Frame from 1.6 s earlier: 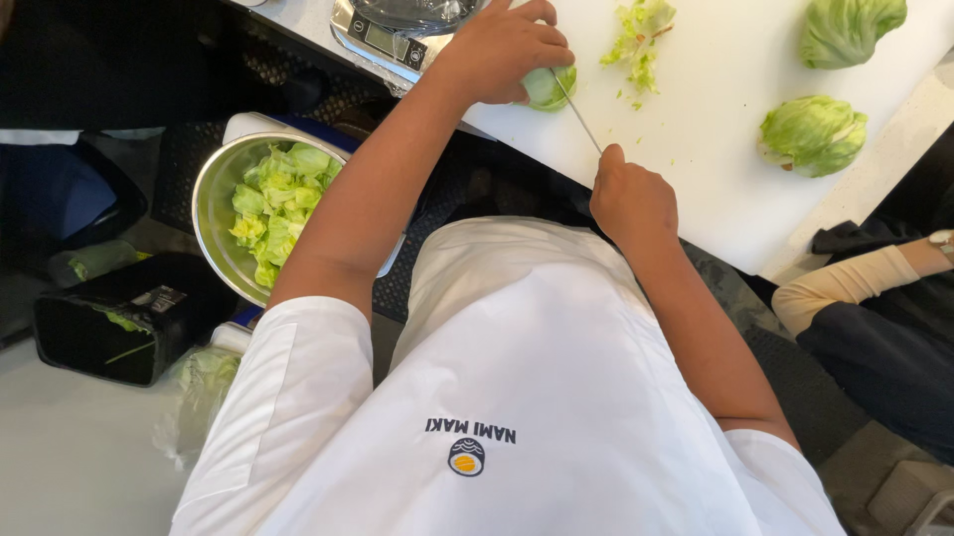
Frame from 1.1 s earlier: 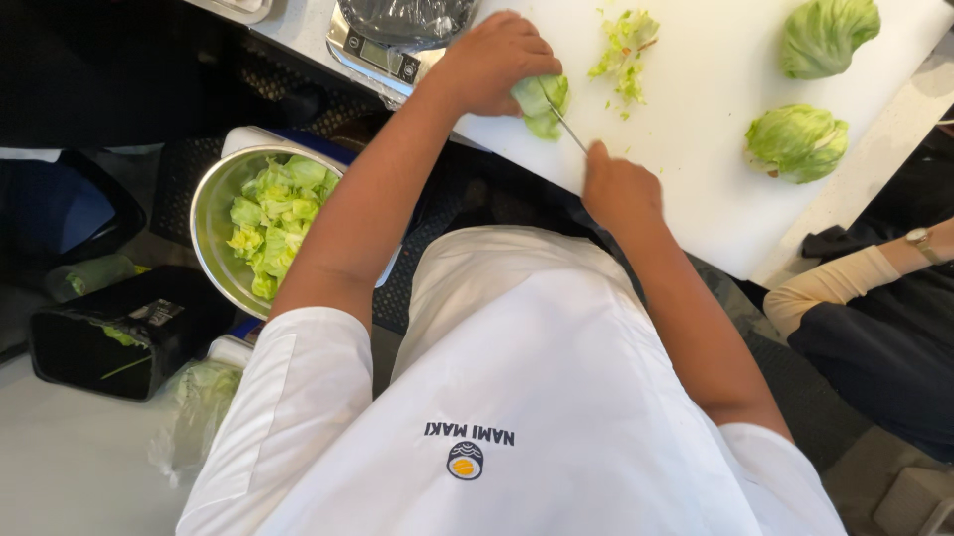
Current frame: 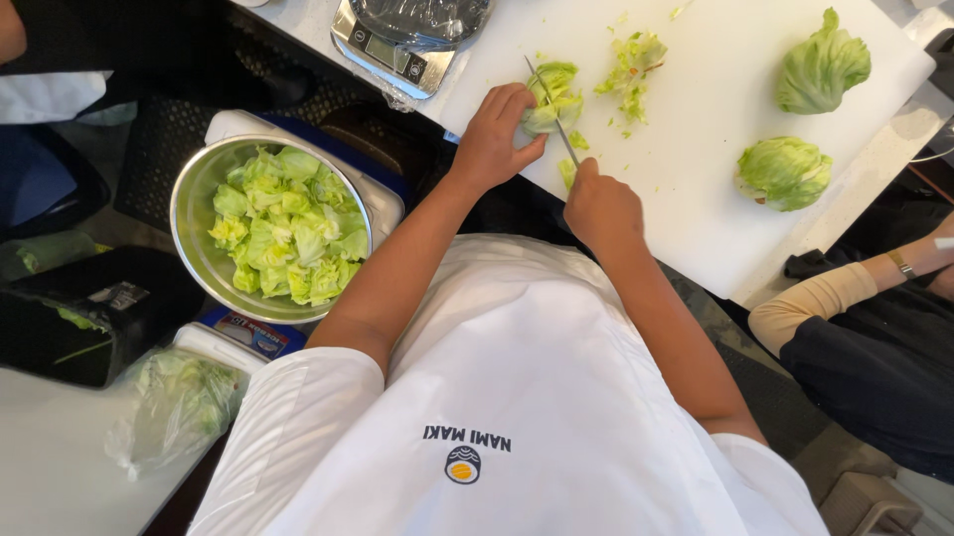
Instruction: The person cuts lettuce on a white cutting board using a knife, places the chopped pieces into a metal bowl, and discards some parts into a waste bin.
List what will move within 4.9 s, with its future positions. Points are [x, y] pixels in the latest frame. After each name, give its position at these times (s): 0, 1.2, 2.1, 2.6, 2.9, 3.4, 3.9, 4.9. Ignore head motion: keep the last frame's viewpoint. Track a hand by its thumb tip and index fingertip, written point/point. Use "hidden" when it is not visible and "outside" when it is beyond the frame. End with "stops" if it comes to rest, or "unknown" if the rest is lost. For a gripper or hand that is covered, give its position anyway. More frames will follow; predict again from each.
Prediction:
kitchen knife: [560, 130] [646, 143] [649, 159] [638, 120] [661, 144] [646, 170] [611, 173] [624, 198]
small lettuce chunk: [552, 100] [468, 59] hidden hidden hidden hidden hidden hidden
pale lettuce half: [775, 168] [775, 168] [775, 168] [775, 168] [798, 168] [524, 110] [545, 92] [553, 100]
left hand: [539, 140]/[530, 107] [475, 56]/[471, 33] [464, 148]/[427, 97] [738, 161]/[774, 96] [752, 191]/[825, 145] [525, 97]/[525, 78] [547, 84]/[534, 57] [553, 94]/[547, 64]
right hand: [581, 186]/[590, 188] [645, 192]/[652, 205] [659, 195]/[662, 205] [660, 215]/[655, 218] [666, 203]/[657, 209] [655, 206]/[651, 226] [624, 217]/[635, 232] [657, 246]/[666, 253]

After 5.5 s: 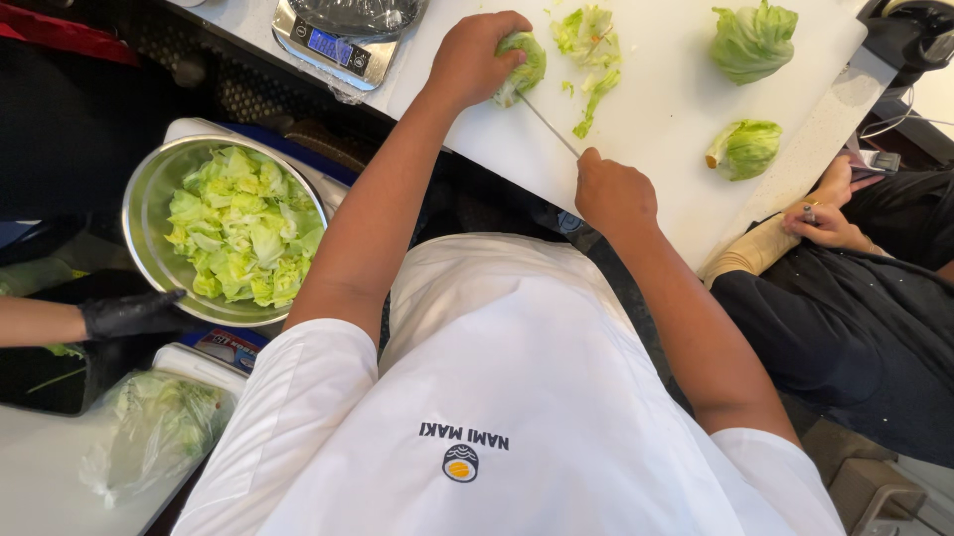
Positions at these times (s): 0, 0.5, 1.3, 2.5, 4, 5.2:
kitchen knife: [558, 136] [573, 150] [508, 147] [536, 140] [606, 170] [595, 141]
pale lettuce half: [519, 65] [482, 36] [454, 55] [502, 115] hidden hidden
leafy green lettuce head: [753, 42] [753, 42] [753, 42] [753, 42] [753, 42] [508, 97]
left hand: [521, 56]/[524, 29] [481, 32]/[465, 1] [443, 86]/[418, 60] [490, 135]/[518, 88] [721, 64]/[733, 3] [496, 136]/[498, 82]
right hand: [589, 175]/[597, 179] [595, 190]/[609, 202] [535, 178]/[545, 196] [562, 170]/[569, 172] [605, 202]/[606, 221] [603, 189]/[612, 203]

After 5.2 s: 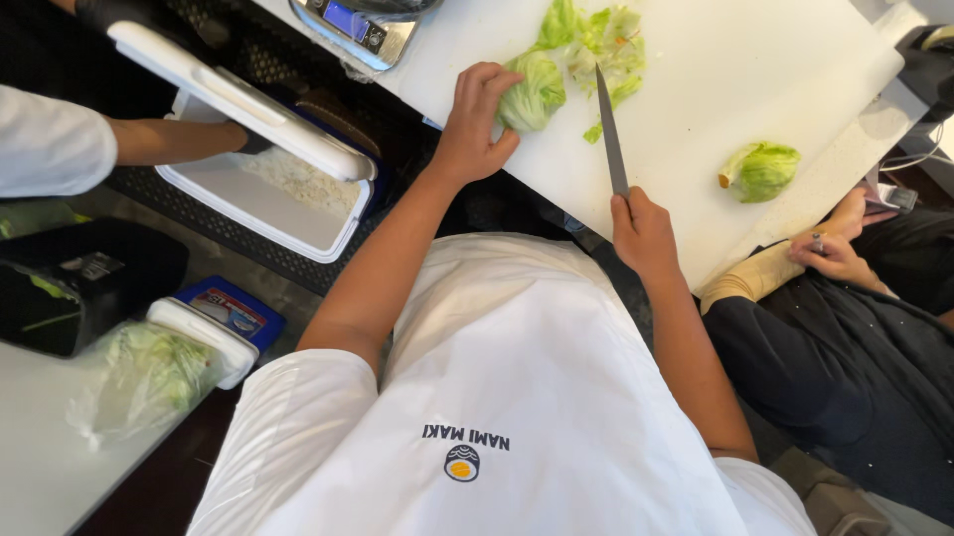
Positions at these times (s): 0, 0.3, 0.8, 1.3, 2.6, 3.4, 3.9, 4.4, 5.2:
kitchen knife: [613, 146] [554, 120] [551, 116] [545, 108] [568, 182] [545, 153] [558, 150] [587, 135] [535, 132]
leafy green lettuce head: [531, 91] [525, 87] [525, 82] [506, 121] [498, 85] [494, 69] [470, 52] [512, 108] [510, 111]
left hand: [514, 129]/[522, 74] [531, 130]/[512, 87] [525, 126]/[508, 90] [500, 159]/[501, 106] [494, 100]/[495, 55] [484, 72]/[494, 35] [463, 66]/[447, 32] [480, 141]/[478, 98] [487, 131]/[523, 97]
right hand: [615, 195]/[622, 210] [572, 170]/[584, 180] [581, 173]/[589, 178] [565, 146]/[581, 156] [598, 228]/[609, 234] [582, 196]/[587, 199] [571, 184]/[583, 198] [606, 175]/[619, 194] [557, 155]/[571, 161]

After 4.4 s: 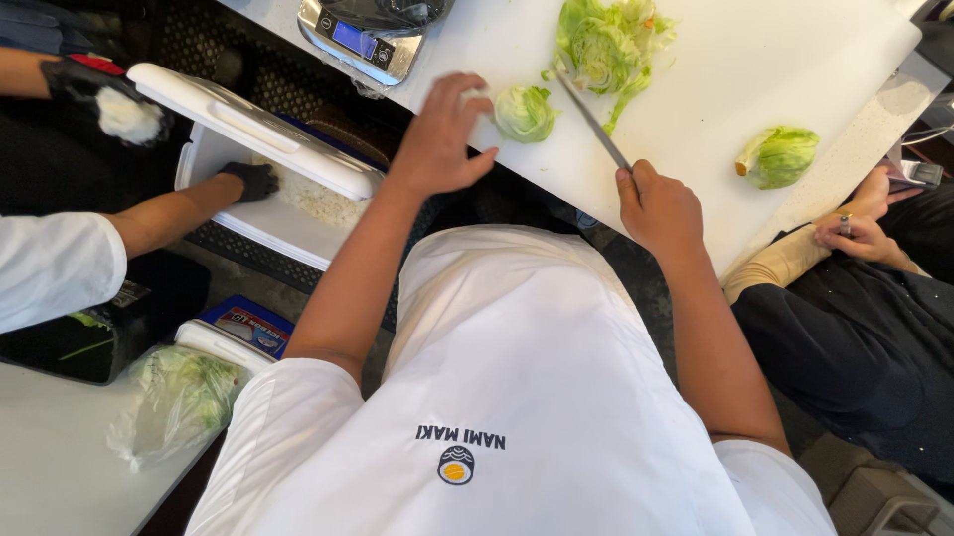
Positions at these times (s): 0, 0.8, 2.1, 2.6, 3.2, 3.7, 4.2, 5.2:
kitchen knife: [599, 134] [546, 135] [546, 131] [546, 133] [656, 179] [677, 135] stops
leafy green lettuce head: [523, 113] [521, 116] [533, 105] [542, 106] [534, 86] [515, 68] hidden hidden
left hand: [493, 148]/[489, 106] [498, 137]/[533, 102] [520, 130]/[512, 100] [536, 144]/[534, 97] [535, 132]/[544, 94] [532, 80]/[534, 55] [565, 25]/outside outside
right hand: [621, 172]/[637, 191] [569, 156]/[584, 161] [579, 188]/[587, 192] [568, 176]/[575, 176] [675, 226]/[689, 239] [659, 173]/[649, 195] stops

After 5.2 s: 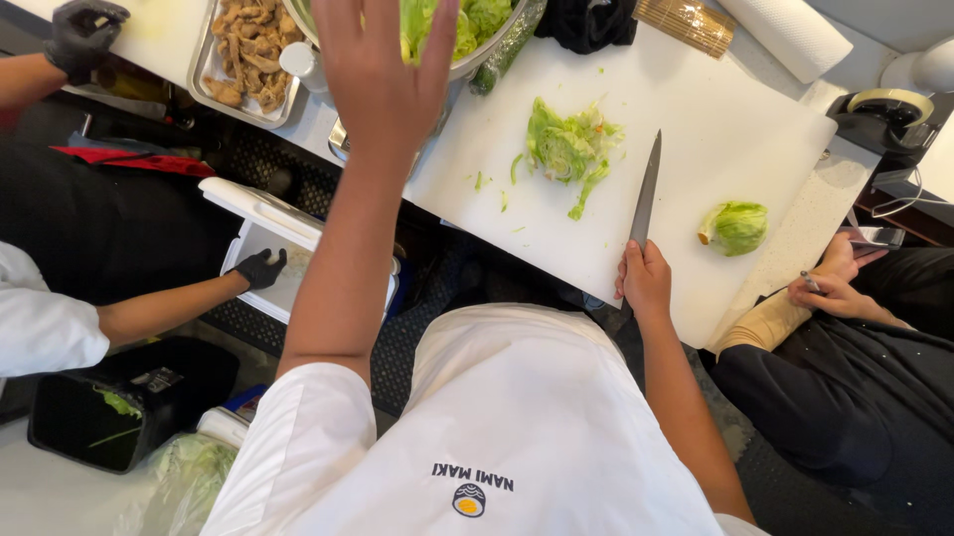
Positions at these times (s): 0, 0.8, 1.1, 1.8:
kitchen knife: [645, 204] [648, 209] [644, 192] [625, 207]
left hand: [455, 20]/outside [583, 173]/[541, 126] [663, 202]/[651, 143] [720, 249]/[768, 225]
right hand: [631, 241]/[626, 261] [631, 244]/[625, 265] [629, 247]/[622, 266] [606, 260]/[612, 264]

